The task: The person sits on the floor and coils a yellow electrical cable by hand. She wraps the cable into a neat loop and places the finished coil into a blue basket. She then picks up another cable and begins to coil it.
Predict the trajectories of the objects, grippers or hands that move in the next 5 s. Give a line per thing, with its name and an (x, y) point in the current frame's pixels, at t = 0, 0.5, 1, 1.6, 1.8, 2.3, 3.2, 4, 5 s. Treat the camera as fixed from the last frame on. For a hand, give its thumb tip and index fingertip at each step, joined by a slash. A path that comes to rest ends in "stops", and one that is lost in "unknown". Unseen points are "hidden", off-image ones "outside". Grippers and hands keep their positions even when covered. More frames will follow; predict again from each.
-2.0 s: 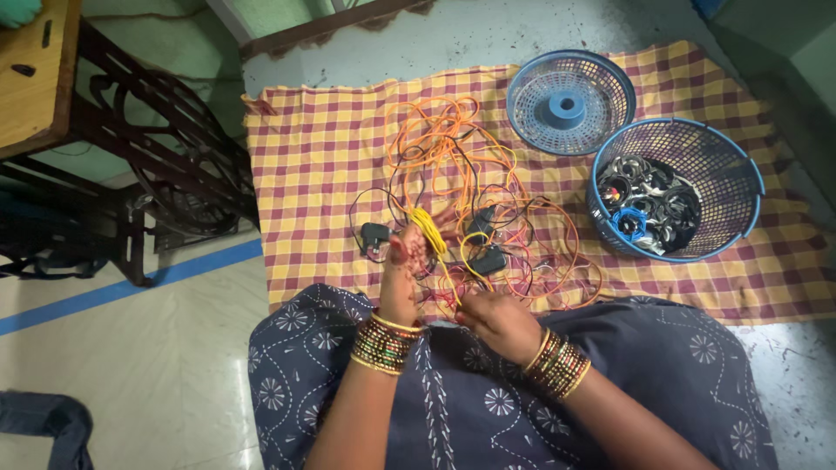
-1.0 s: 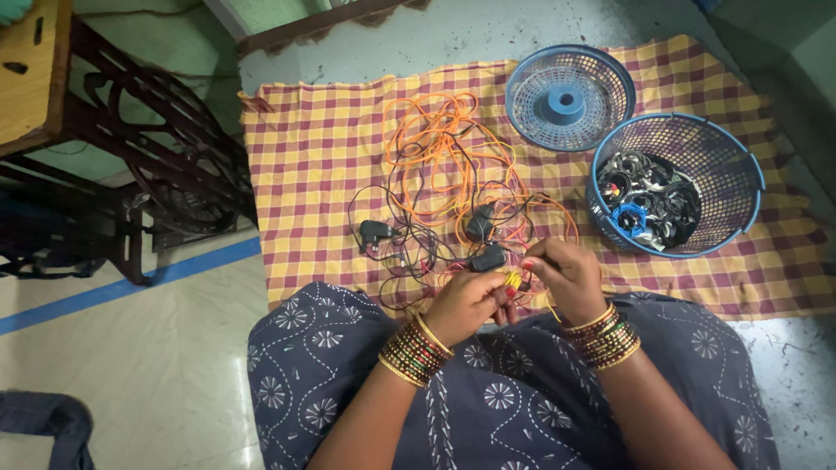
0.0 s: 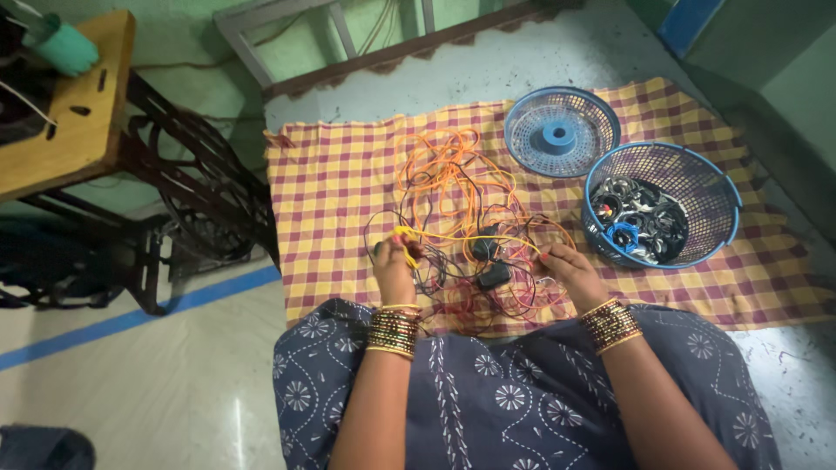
yellow cable: (406, 244) (493, 270) (493, 271) (493, 287) (492, 288) (493, 281) (480, 280) (491, 284) (482, 277)
left hand: (395, 238)/(410, 238) (483, 268)/(491, 279) (487, 274)/(495, 276) (484, 275)/(493, 291) (489, 282)/(497, 292) (478, 278)/(479, 261) (467, 267)/(468, 270) (483, 276)/(473, 261) (471, 270)/(469, 259)
right hand: (546, 258)/(537, 262) (520, 265)/(510, 266) (515, 273)/(505, 274) (512, 279)/(520, 273) (511, 280)/(520, 274) (526, 261)/(522, 269) (511, 280)/(503, 277) (504, 286)/(488, 264) (498, 295)/(489, 270)

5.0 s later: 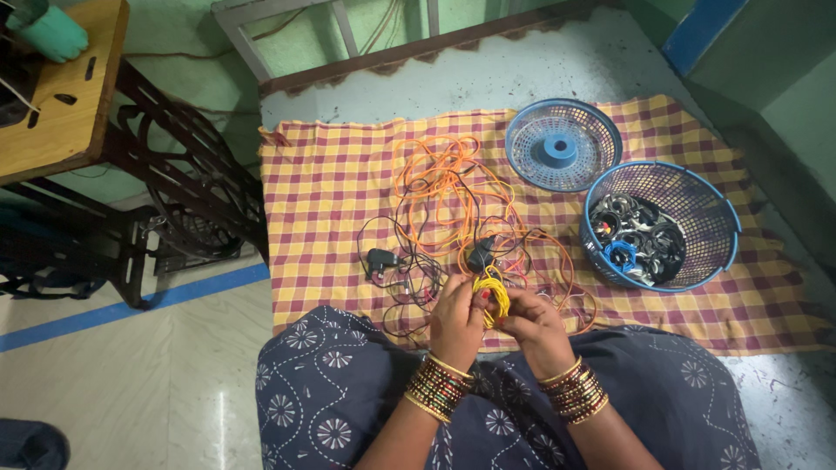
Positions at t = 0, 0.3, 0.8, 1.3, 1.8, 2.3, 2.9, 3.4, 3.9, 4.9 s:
yellow cable: (491, 299) (489, 297) (498, 301) (494, 297) (500, 299) (494, 296) (484, 285) (493, 296) (492, 299) (525, 328)
left hand: (482, 292)/(480, 281) (483, 290)/(479, 282) (488, 295)/(485, 290) (484, 293)/(488, 288) (492, 294)/(491, 290) (490, 294)/(491, 294) (477, 291)/(470, 278) (485, 299)/(480, 287) (485, 297)/(478, 290) (518, 327)/(525, 312)
right hand: (506, 318)/(497, 290) (500, 320)/(504, 284) (501, 324)/(505, 285) (493, 322)/(513, 282) (503, 315)/(520, 281) (495, 311)/(536, 281) (538, 297)/(534, 300) (706, 272)/(702, 274) (507, 314)/(511, 292) (535, 291)/(529, 294)

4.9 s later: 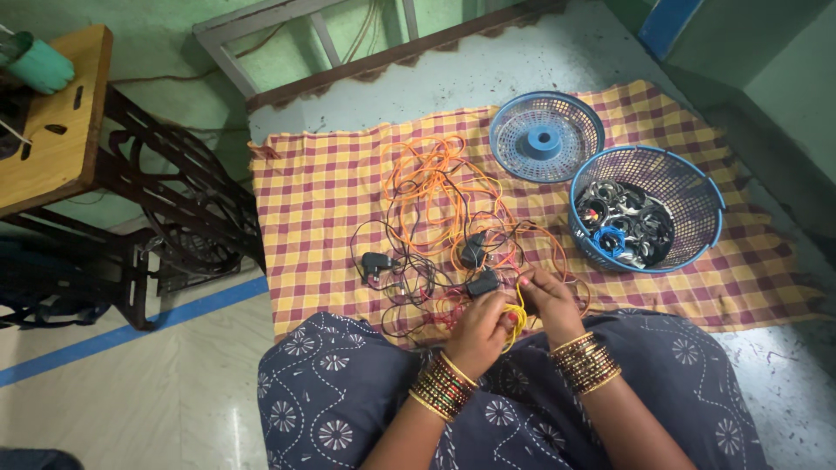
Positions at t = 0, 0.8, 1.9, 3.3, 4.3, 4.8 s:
yellow cable: (515, 319) (479, 306) (478, 290) (487, 305) (508, 332) (465, 306)
left hand: (506, 318)/(511, 302) (476, 288)/(470, 291) (486, 291)/(470, 295) (477, 307)/(483, 288) (493, 319)/(497, 311) (449, 299)/(455, 277)
right hand: (524, 282)/(519, 285) (481, 316)/(477, 310) (483, 306)/(491, 298) (540, 303)/(535, 303) (529, 291)/(538, 288) (579, 266)/(568, 274)

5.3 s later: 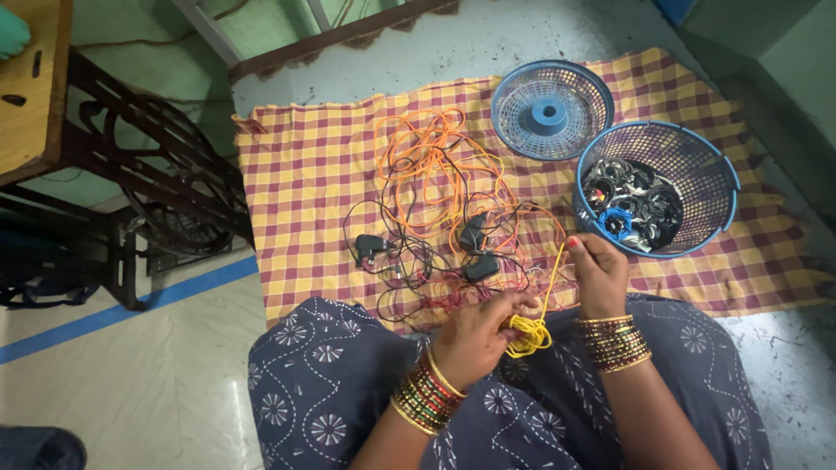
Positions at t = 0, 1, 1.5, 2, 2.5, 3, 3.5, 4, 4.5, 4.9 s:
yellow cable: (526, 336) (478, 281) (476, 272) (495, 275) (487, 282) (504, 299) (510, 306) (492, 290) (468, 277) (478, 276)
left hand: (517, 332)/(529, 303) (465, 284)/(466, 266) (471, 279)/(469, 268) (471, 288)/(487, 264) (464, 284)/(487, 258) (485, 297)/(494, 279) (490, 299)/(502, 283) (481, 285)/(480, 273) (470, 274)/(443, 247) (484, 287)/(444, 236)
right hand: (572, 243)/(565, 244) (502, 290)/(508, 288) (481, 289)/(489, 279) (517, 279)/(510, 277) (538, 277)/(530, 288) (534, 277)/(541, 273) (515, 278)/(517, 282) (499, 289)/(492, 276) (477, 290)/(484, 278) (485, 287)/(494, 278)

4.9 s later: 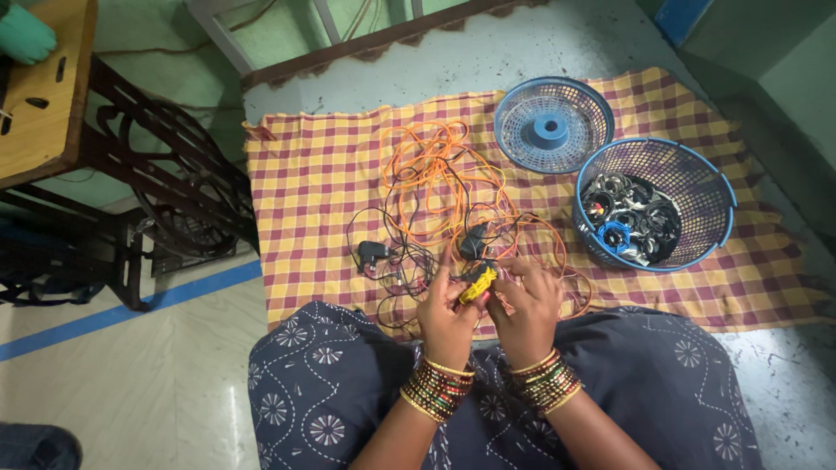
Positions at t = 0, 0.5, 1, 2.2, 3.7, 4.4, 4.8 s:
yellow cable: (479, 285) (498, 285) (488, 287) (517, 311) (476, 278) (474, 278) (483, 282)
left hand: (485, 295)/(447, 244) (482, 293)/(490, 268) (482, 285)/(480, 263) (513, 307)/(498, 297) (478, 284)/(474, 280) (472, 287)/(471, 284) (487, 292)/(479, 286)
right hand: (486, 295)/(495, 286) (520, 289)/(507, 288) (515, 289)/(507, 287) (537, 274)/(535, 276) (492, 294)/(492, 280) (478, 302)/(486, 285) (491, 297)/(497, 291)

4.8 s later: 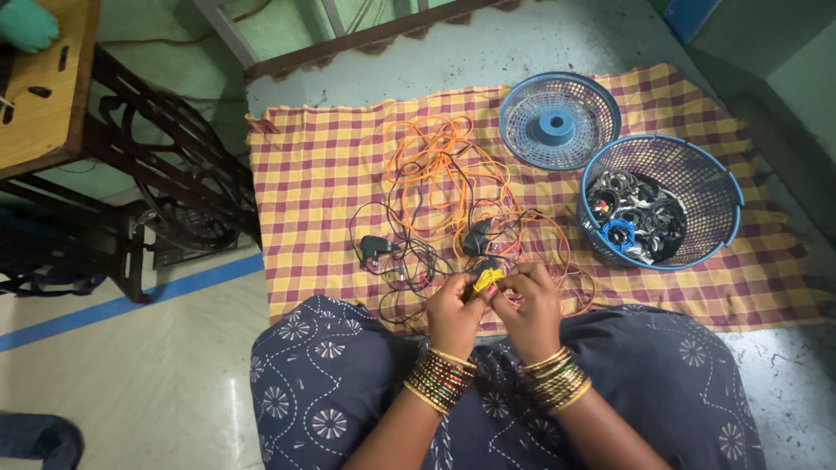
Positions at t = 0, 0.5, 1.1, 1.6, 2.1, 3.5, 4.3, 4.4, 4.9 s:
yellow cable: (487, 279) (493, 280) (494, 282) (500, 285) (499, 293) (495, 303) (474, 287) stops
left hand: (491, 289)/(483, 283) (496, 286)/(481, 273) (491, 287)/(481, 277) (500, 291)/(487, 283) (493, 301)/(499, 276) (488, 298)/(490, 280) (474, 288)/(467, 276) stops
right hand: (495, 294)/(501, 289) (513, 290)/(510, 289) (518, 291)/(508, 292) (533, 285)/(522, 286) (528, 279)/(524, 283) (506, 296)/(490, 296) (484, 302)/(494, 290) (487, 300)/(496, 291) (494, 297)/(493, 285)

